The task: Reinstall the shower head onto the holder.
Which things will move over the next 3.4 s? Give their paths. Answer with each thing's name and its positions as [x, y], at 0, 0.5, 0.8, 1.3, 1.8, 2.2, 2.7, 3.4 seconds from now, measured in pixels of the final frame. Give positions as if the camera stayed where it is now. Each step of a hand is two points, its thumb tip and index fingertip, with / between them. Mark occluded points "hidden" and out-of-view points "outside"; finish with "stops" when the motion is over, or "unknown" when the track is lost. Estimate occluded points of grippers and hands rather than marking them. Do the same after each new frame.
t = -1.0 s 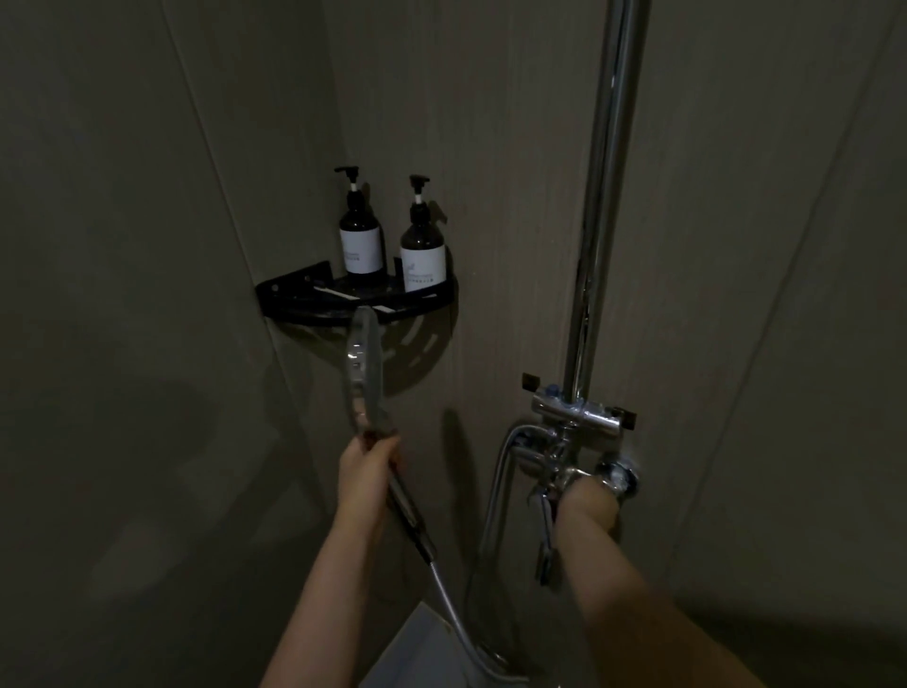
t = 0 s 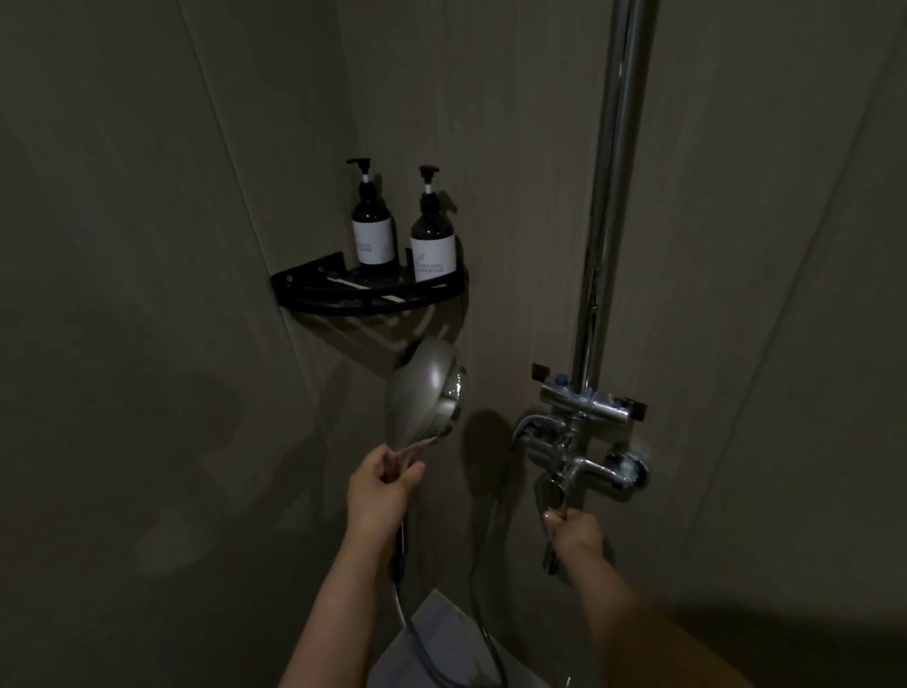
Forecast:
chrome handheld shower head: [421, 404] [424, 407] [420, 408] [399, 404] [419, 394] [454, 383] [452, 379] [423, 413]
left hand: [419, 463]/[407, 472] [425, 469]/[413, 473] [418, 469]/[406, 475] [399, 468]/[387, 475] [418, 458]/[414, 447] [448, 454]/[445, 442] [455, 445]/[448, 443] [407, 479]/[402, 471]
right hand: [547, 518]/[550, 524] [547, 516]/[548, 526] [529, 496]/[525, 513] [497, 424]/[470, 423] [502, 412]/[469, 406] [526, 428]/[491, 424] [533, 427]/[494, 420] [512, 409]/[478, 396]

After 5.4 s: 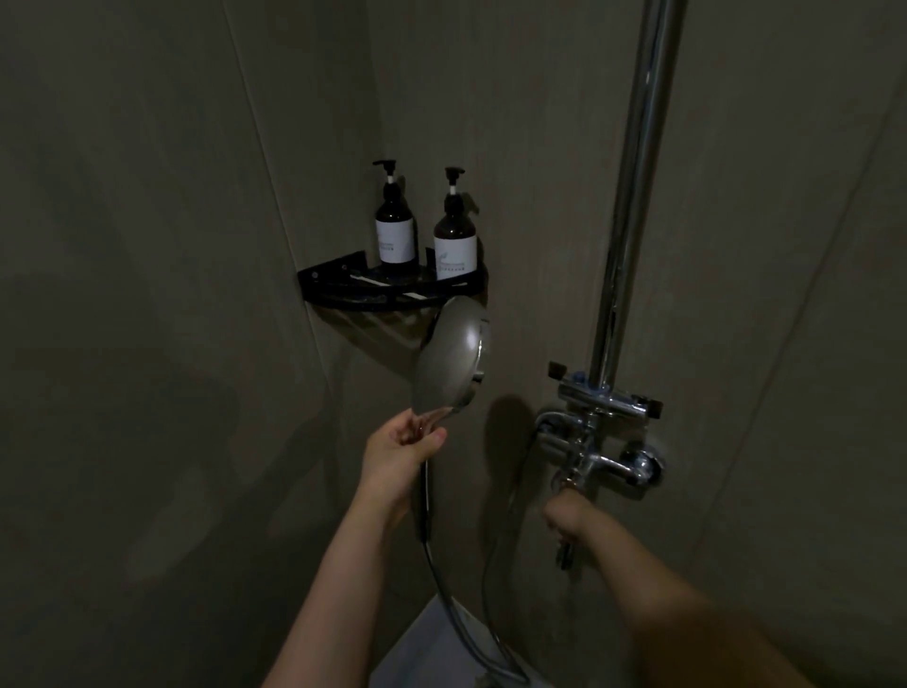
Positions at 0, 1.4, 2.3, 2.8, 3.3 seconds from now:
chrome handheld shower head: [449, 369] [775, 226] [725, 246] [707, 276] [705, 277]
left hand: [443, 433]/[447, 416] [647, 441]/[650, 443] [641, 431]/[644, 430] [631, 458]/[634, 465] [635, 430]/[641, 432]
right hand: [534, 510]/[538, 516] [670, 318]/[704, 322] [638, 334]/[644, 334] [627, 366]/[633, 358] [629, 365]/[633, 359]

